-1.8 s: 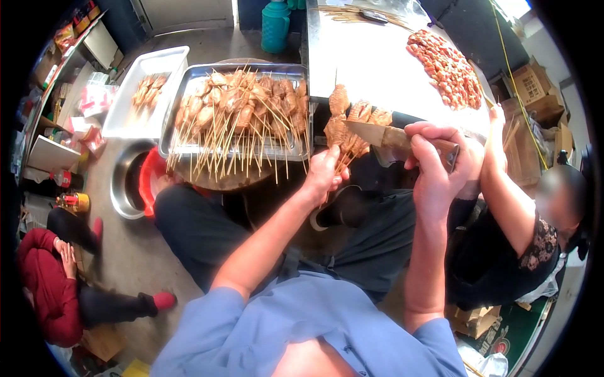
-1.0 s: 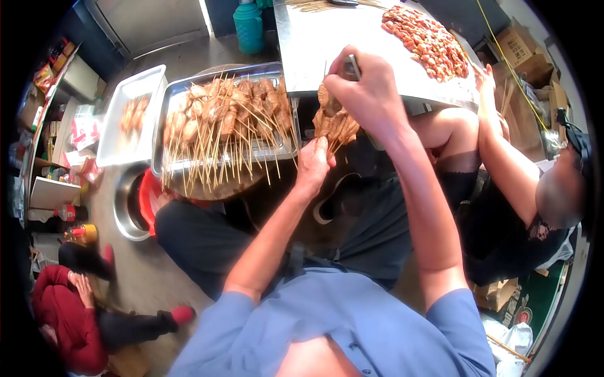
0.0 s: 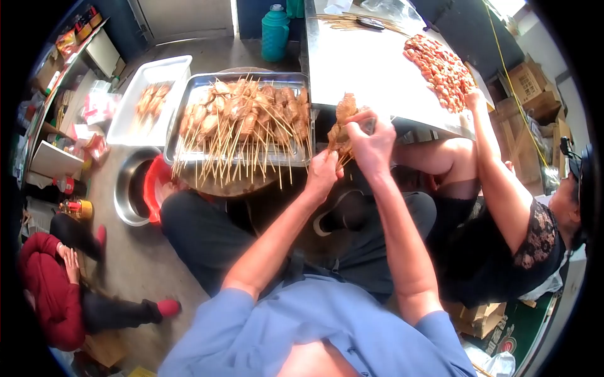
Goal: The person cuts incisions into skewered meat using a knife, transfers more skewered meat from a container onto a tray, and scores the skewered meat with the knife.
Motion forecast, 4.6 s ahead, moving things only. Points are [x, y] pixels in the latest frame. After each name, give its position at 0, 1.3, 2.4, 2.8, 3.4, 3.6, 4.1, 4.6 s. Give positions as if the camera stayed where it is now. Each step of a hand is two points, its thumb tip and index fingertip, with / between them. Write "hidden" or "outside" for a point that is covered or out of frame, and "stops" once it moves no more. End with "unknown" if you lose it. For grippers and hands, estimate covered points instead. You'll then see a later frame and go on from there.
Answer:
knife with wooden handle: [365, 126] [374, 147] [396, 130] [399, 113] [371, 117] [371, 124] [366, 133] [403, 152]
bunch of skewered chicken wings: [344, 127] [352, 128] [351, 147] [354, 144] [350, 144] [350, 145] [349, 147] [327, 143]
left hand: [335, 150]/[342, 158] [333, 151]/[338, 157] [339, 170]/[344, 177] [338, 170]/[344, 177] [335, 168]/[339, 176] [336, 169]/[341, 177] [337, 168]/[341, 176] [311, 175]/[318, 180]
right hand: [354, 123]/[356, 122] [394, 137]/[394, 134] [420, 127]/[425, 124] [415, 100]/[416, 99] [376, 107]/[375, 106] [377, 115]/[375, 113] [374, 130]/[374, 125] [453, 164]/[450, 157]

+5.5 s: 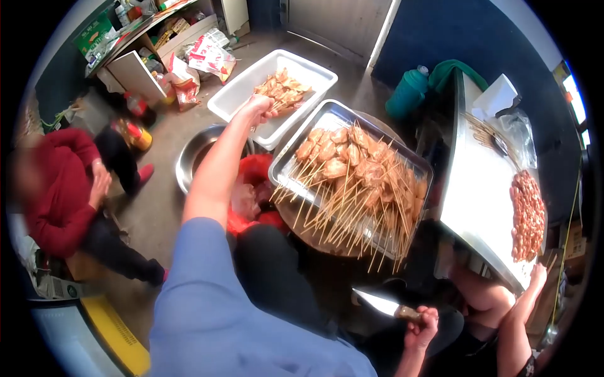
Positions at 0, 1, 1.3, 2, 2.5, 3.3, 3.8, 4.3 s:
knife with wooden handle: [393, 309] [377, 312] [375, 314] [372, 314] [371, 316] [370, 316] [370, 317] [394, 318]
bunch of skewered chicken wings: [311, 151] [311, 151] [313, 147] [308, 140] [306, 140] [306, 142] [287, 134] [431, 210]
left hand: [270, 102]/[272, 106] [312, 165]/[291, 166] [312, 168]/[301, 171] [295, 157]/[293, 152] [298, 152]/[296, 161] [296, 160]/[294, 165] [274, 166]/[273, 173] [404, 231]/[403, 240]
right hand: [428, 315]/[428, 315] [403, 312]/[404, 312] [400, 314]/[401, 315] [396, 311]/[395, 312] [391, 311]/[391, 312] [388, 312]/[389, 312] [387, 310]/[388, 310] [413, 318]/[415, 318]

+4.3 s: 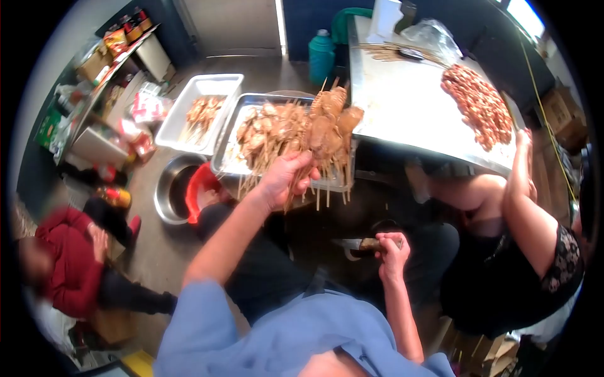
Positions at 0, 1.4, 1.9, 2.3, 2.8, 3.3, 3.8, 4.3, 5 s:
knife with wooden handle: [364, 244] [439, 183] [434, 178] [435, 158] [405, 156] [410, 160] [403, 162] [431, 192] [425, 193]
bunch of skewered chicken wings: [329, 127] [370, 165] [372, 165] [372, 165] [374, 168] [375, 164] stops
left hand: [307, 153]/[313, 161] [367, 201]/[365, 199] [367, 203]/[366, 201] [368, 202]/[367, 201] [369, 204]/[369, 203] [372, 200]/[371, 200] stops
right hand: [385, 238]/[387, 237] [464, 194]/[471, 193] [457, 183]/[463, 182] [451, 148]/[452, 149] [413, 142]/[413, 146] [421, 150]/[420, 152] [410, 155]/[411, 155] [453, 195]/[458, 194] [448, 189]/[451, 187]

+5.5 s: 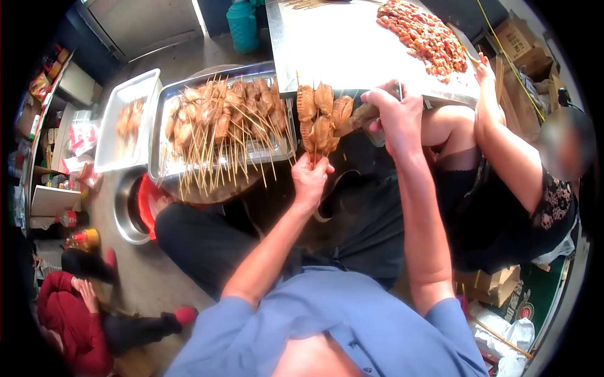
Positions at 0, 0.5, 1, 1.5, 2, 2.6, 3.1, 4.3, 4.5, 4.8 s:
knife with wooden handle: [364, 115] [350, 136] [346, 140] [346, 141] [396, 139] [381, 108] [379, 108] [382, 99] [379, 99] [377, 99]
right hand: [371, 95]/[375, 96] [356, 126]/[357, 127] [349, 132]/[352, 133] [353, 131]/[354, 132] [428, 136]/[432, 133] [407, 105]/[414, 102] [398, 102]/[404, 99] [395, 87]/[396, 82] [398, 91]/[400, 86] [394, 90]/[395, 85]

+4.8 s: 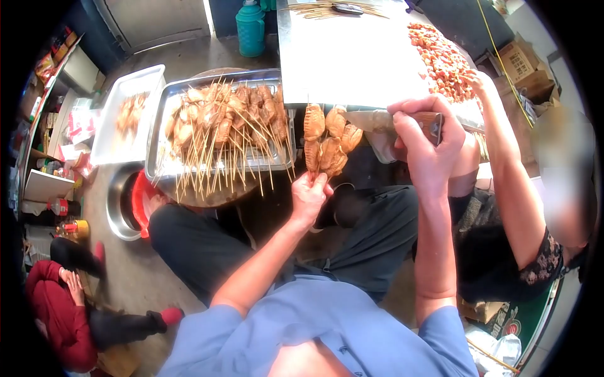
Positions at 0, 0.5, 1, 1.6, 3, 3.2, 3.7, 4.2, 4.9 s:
knife with wooden handle: [385, 122] [371, 112] [357, 112] [355, 122] [373, 165] [373, 163] [348, 99] [337, 143] [334, 157]
right hand: [402, 115]/[403, 109] [388, 99]/[387, 97] [358, 100]/[357, 101] [362, 112]/[362, 112] [402, 164]/[410, 162] [395, 162]/[402, 159] [340, 101]/[348, 99] [339, 137]/[343, 136] [340, 149]/[342, 149]

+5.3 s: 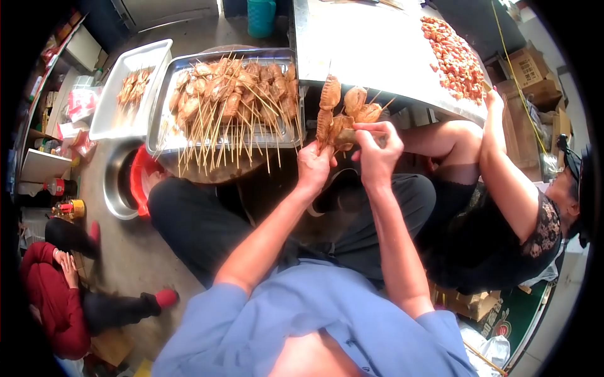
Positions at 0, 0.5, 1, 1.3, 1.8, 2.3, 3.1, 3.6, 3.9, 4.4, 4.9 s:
knife with wooden handle: [352, 137] [381, 155] [393, 114] [385, 106] [391, 85] [348, 91] [363, 107] [387, 139] [379, 140] [374, 135] [351, 112]
right hand: [361, 129]/[363, 127] [413, 154]/[418, 150] [429, 121]/[439, 119] [413, 111]/[423, 107] [412, 72]/[414, 70] [350, 82]/[351, 82] [379, 103]/[380, 99] [425, 143]/[434, 140] [415, 143]/[422, 138] [403, 133]/[411, 129] [355, 101]/[355, 103]

